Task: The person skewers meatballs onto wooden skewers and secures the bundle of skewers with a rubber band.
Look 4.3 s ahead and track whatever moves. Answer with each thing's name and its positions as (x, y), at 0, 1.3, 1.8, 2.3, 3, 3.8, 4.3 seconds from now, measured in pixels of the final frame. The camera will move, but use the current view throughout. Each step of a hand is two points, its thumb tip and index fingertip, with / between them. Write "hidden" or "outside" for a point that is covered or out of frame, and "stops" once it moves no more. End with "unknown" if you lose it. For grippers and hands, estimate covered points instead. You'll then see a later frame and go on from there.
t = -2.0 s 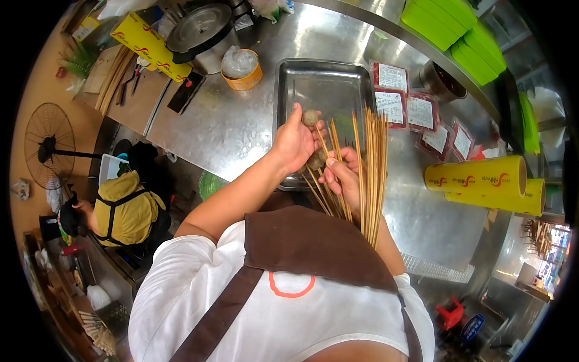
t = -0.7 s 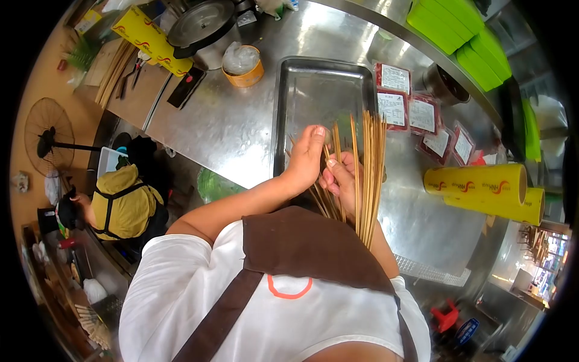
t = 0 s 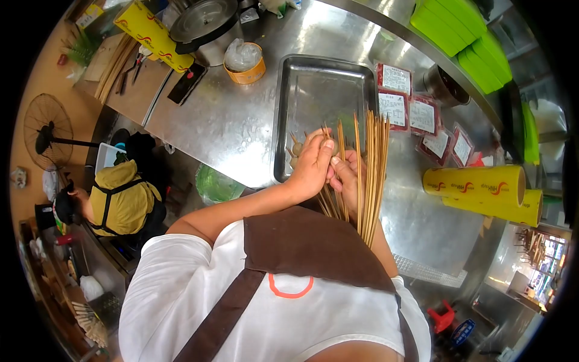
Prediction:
bunch of bare wooden skewers: (373, 176) (334, 195) (362, 200) (362, 196) (360, 212) (348, 185) (402, 158)
bundle of meatball skewers: (329, 201) (329, 201) (308, 209) (326, 210) (334, 224) (326, 194) (311, 191)
yellow rubber band: hidden hidden hidden hidden hidden (328, 240) (296, 238)
left hand: (327, 141)/(330, 139) (317, 183)/(315, 179) (324, 190)/(323, 196) (335, 215)/(336, 200) (321, 210)/(325, 196) (336, 205)/(349, 215) (316, 220)/(319, 221)
right hand: (335, 158)/(335, 157) (328, 174)/(327, 168) (341, 169)/(338, 171) (342, 157)/(327, 167) (352, 213)/(348, 217) (351, 164)/(346, 168) (399, 150)/(398, 156)

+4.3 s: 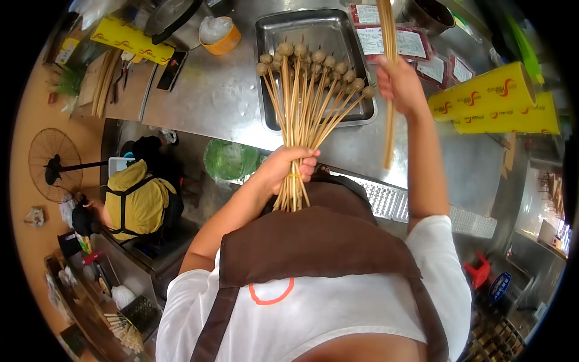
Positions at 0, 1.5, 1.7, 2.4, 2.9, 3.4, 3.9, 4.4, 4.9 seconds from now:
bunch of bare wooden skewers: (390, 72) (406, 109) stops
bundle of meatball skewers: (300, 122) (264, 89) (253, 57) (287, 24) (288, 19) (275, 12) (289, 23) (276, 19) (288, 18)
yellow rubber band: (294, 176) (254, 100) (261, 78) (285, 8) (293, 13) (293, 4) (289, 5) outside outside
left hand: (311, 151)/(317, 154) (276, 83)/(273, 105) (268, 32)/(264, 69) (309, 3)/outside (314, 8)/outside (318, 1)/outside (313, 6)/outside (292, 3)/outside (303, 3)/outside
right hand: (381, 61)/(382, 68) (264, 95)/(249, 52) (262, 70)/(256, 39) (283, 41)/outside outside outside (284, 60)/(311, 12) (299, 35)/outside (306, 20)/(313, 23)

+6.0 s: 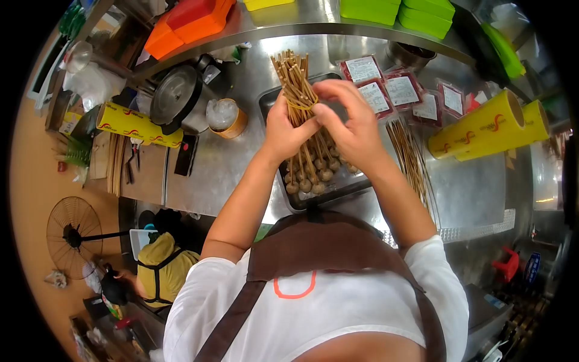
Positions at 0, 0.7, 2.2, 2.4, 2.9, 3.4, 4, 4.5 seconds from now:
yellow rubber band: (303, 105) (296, 102) (325, 98) (323, 102) (318, 91) (311, 92) (302, 94) hidden
left hand: (322, 116)/(312, 89) (316, 105)/(299, 79) (311, 89)/(306, 55) (312, 96)/(304, 60) (302, 75)/(291, 53) (316, 74)/(317, 75) (310, 63)/(303, 69) (325, 96)/(312, 83)
right hand: (321, 110)/(323, 90) (296, 99)/(303, 70) (320, 102)/(325, 92) (315, 106)/(317, 95) (316, 98)/(325, 82) (317, 131)/(331, 88) (322, 158)/(330, 144) (305, 157)/(328, 101)

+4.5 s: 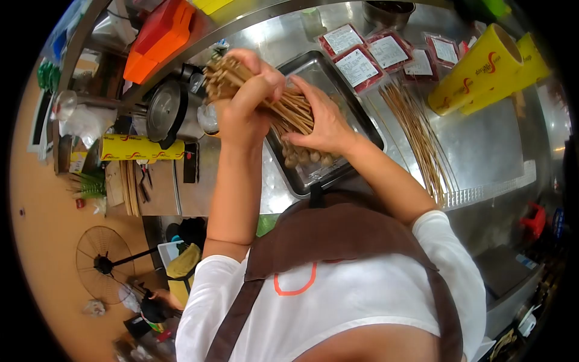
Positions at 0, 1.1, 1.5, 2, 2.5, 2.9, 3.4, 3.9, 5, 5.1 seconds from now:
bundle of meatball skewers: (276, 104) (261, 104) (256, 98) (259, 101) (279, 104) (281, 114) (297, 116) (296, 120) (210, 166) (208, 165)
yellow rubber band: hidden (278, 94) (277, 86) hidden hidden hidden (282, 106) (282, 107) (262, 112) (262, 112)
left hand: (270, 75)/(254, 67) (228, 71)/(267, 47) (191, 58)/(263, 42) (289, 69)/(273, 46) (276, 62)/(268, 63) (270, 75)/(262, 74) (298, 100)/(284, 90) (304, 103)/(298, 95) (256, 145)/(259, 135) (259, 145)/(261, 136)
right hand: (287, 141)/(296, 79) (287, 112)/(291, 97) (284, 107)/(283, 87) (285, 110)/(280, 92) (319, 103)/(318, 87) (315, 122)/(316, 99) (317, 152)/(321, 109) (339, 130)/(338, 124) (172, 156)/(148, 58) (183, 121)/(176, 77)

